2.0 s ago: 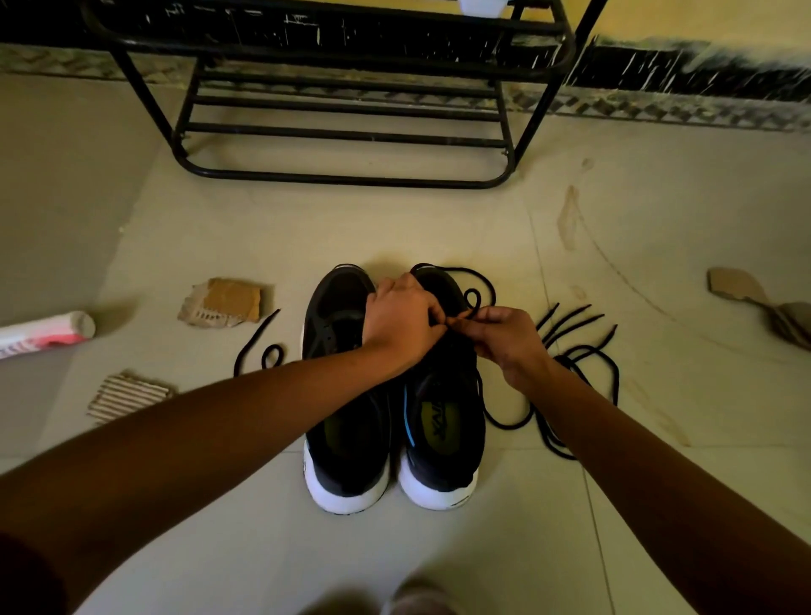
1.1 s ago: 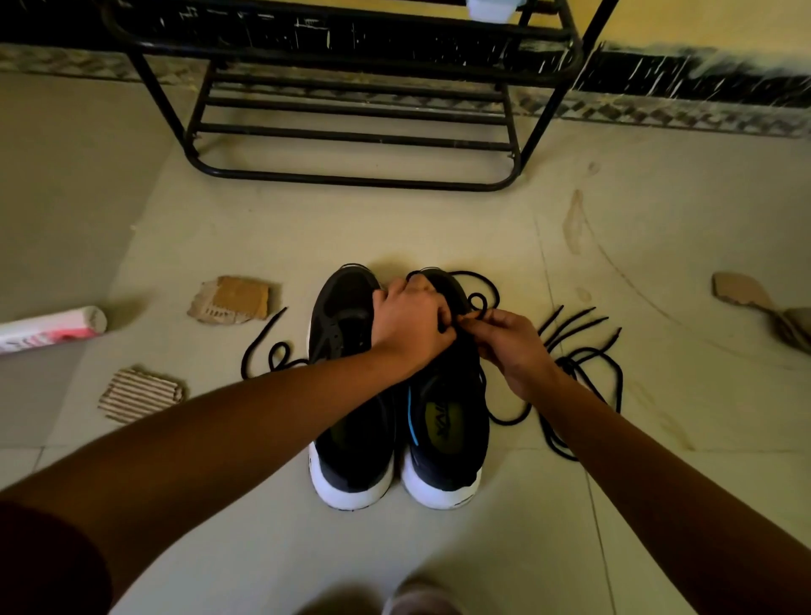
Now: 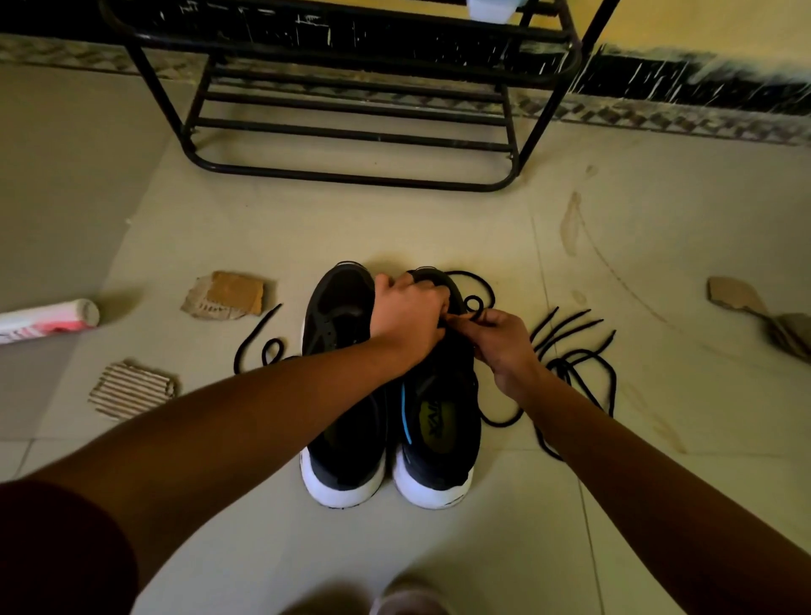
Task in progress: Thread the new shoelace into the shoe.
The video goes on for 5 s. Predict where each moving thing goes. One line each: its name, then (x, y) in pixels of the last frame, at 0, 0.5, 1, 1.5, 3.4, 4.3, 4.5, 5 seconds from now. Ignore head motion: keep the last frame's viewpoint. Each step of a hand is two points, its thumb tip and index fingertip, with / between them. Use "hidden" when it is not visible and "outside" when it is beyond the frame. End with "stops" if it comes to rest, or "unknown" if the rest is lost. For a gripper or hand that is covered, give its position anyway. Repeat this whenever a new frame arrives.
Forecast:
black shoelace: (473, 304) (471, 305) (470, 304) (453, 313) hidden (451, 334) (435, 238) (458, 221)
left hand: (443, 319)/(441, 308) (444, 317)/(443, 303) (445, 309)/(445, 299) (415, 278)/(417, 288) unknown
right hand: (446, 318)/(451, 324) (453, 323)/(453, 321) (432, 353)/(454, 319) (437, 345)/(465, 312) (460, 340)/(458, 320) (446, 337)/(459, 346) (458, 358)/(472, 369) (499, 216)/(487, 214)

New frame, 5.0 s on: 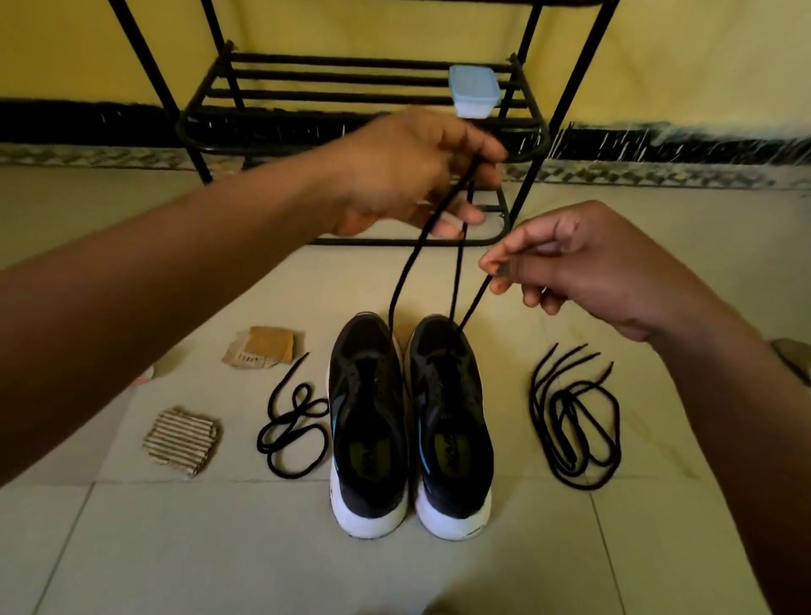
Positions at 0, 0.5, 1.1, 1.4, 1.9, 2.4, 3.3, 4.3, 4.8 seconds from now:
black shoelace: (456, 273) (485, 221) (480, 215) (495, 240) (508, 338) (535, 335) (438, 360) (442, 353) (441, 361)
left hand: (459, 183)/(503, 159) (500, 189)/(521, 171) (510, 76)/(519, 63) (459, 181)/(461, 186) (411, 338)/(410, 342) (433, 366)/(425, 356) (419, 344)/(426, 347) (429, 327)/(442, 334) (447, 372)/(422, 355)
right hand: (486, 267)/(476, 266) (547, 125)/(535, 108) (498, 142)/(478, 126) (535, 150)/(522, 140) (527, 302)/(528, 286) (599, 299)/(614, 277) (449, 409)/(466, 360) stops

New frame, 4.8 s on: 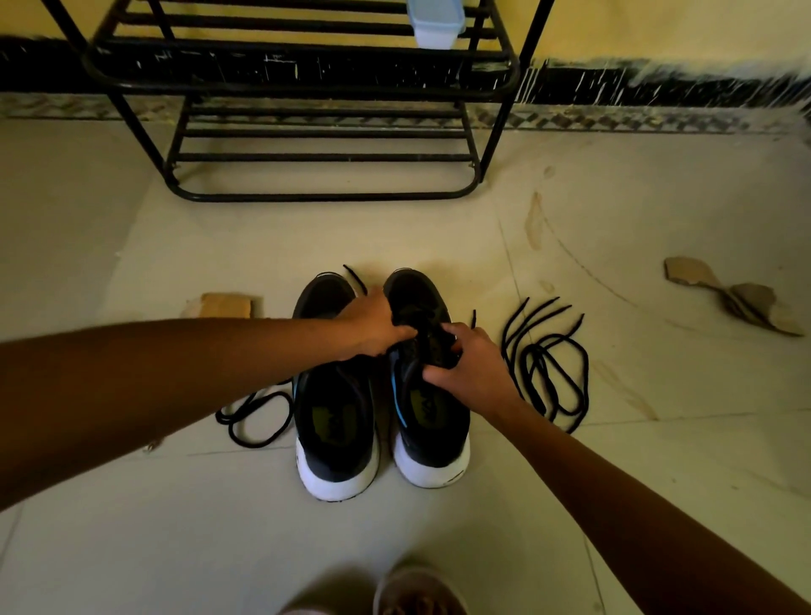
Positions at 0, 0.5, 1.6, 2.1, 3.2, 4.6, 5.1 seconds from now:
black shoelace: (408, 320) (397, 324) (403, 187) (404, 105) outside (424, 304) (424, 315)
left hand: (414, 331)/(388, 315) (389, 314)/(388, 326) (407, 33)/(408, 85) outside outside (420, 294)/(418, 292) (428, 315)/(411, 312)
right hand: (418, 365)/(440, 317) (430, 353)/(439, 328) (456, 257)/(448, 221) (512, 55)/outside unknown

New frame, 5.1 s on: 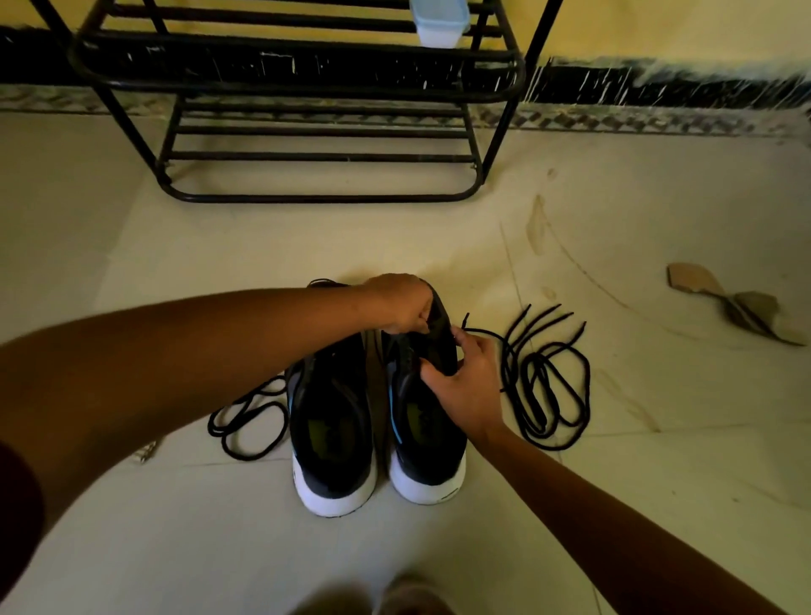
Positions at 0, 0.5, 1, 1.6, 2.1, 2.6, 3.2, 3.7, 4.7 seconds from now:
black shoelace: (424, 323) (399, 319) (409, 332) (417, 356) (355, 274) (492, 61) outside outside hidden
left hand: (429, 324)/(412, 320) (412, 285)/(415, 296) (415, 333)/(385, 353) (432, 381)/(412, 396) (413, 179)/(428, 181) outside unknown
right hand: (419, 359)/(444, 325) (420, 354)/(449, 325) (417, 354)/(446, 327) (421, 359)/(448, 341) (432, 327)/(457, 295) outside outside outside unknown

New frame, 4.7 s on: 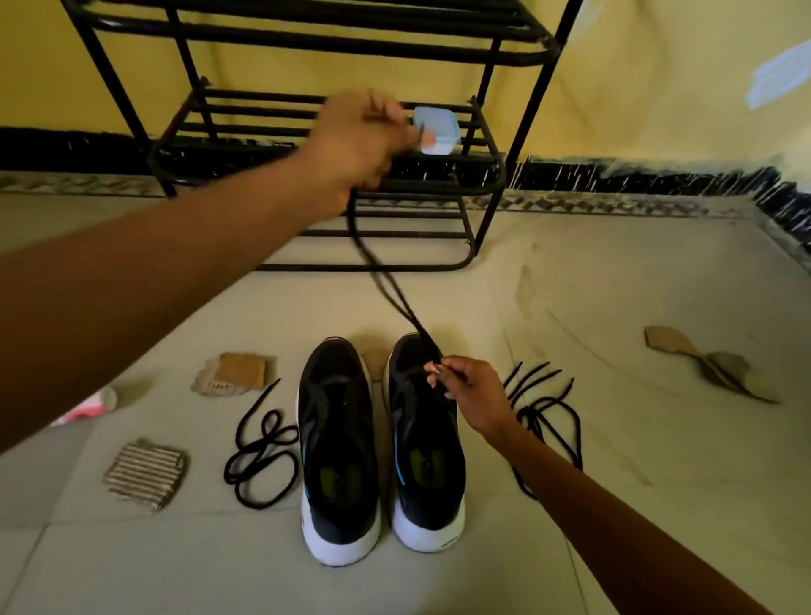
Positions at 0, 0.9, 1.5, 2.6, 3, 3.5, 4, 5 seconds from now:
black shoelace: hidden (456, 322) (434, 277) (415, 387) (408, 391) (406, 401) stops

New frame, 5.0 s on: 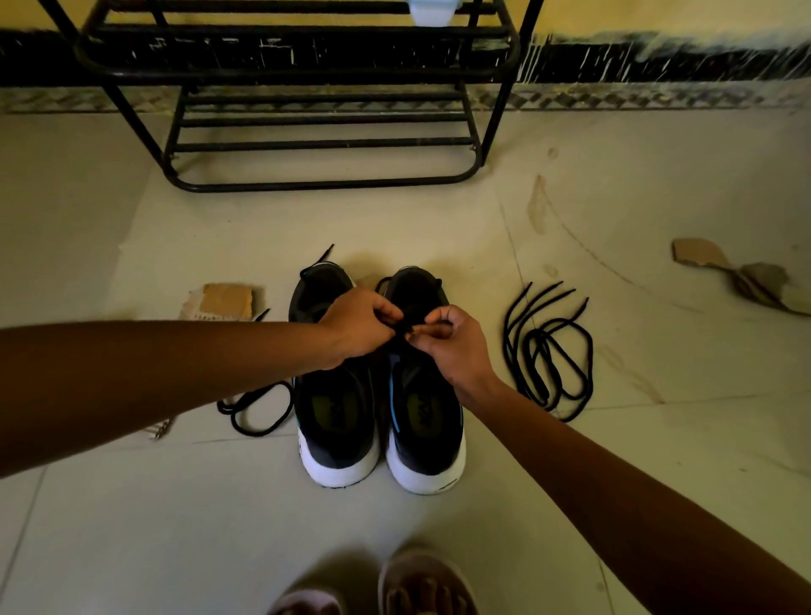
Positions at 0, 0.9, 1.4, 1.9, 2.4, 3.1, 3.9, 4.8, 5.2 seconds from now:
black shoelace: (405, 325) (407, 325) (409, 323) (427, 326) (431, 323) (446, 319) (499, 304) (484, 327) (453, 331)
left hand: (392, 332)/(402, 317) (397, 327)/(398, 319) (405, 328)/(403, 318) (421, 337)/(401, 297) (407, 289)/(417, 282) (443, 327)/(447, 260) (447, 366)/(430, 290) (443, 364)/(425, 334) (436, 365)/(428, 343)
right hand: (405, 336)/(422, 323) (407, 337)/(422, 323) (412, 331)/(432, 322) (434, 323)/(453, 316) (440, 334)/(455, 324) (464, 315)/(467, 306) (531, 303)/(542, 290) (481, 320)/(486, 306) (453, 335)/(456, 334)

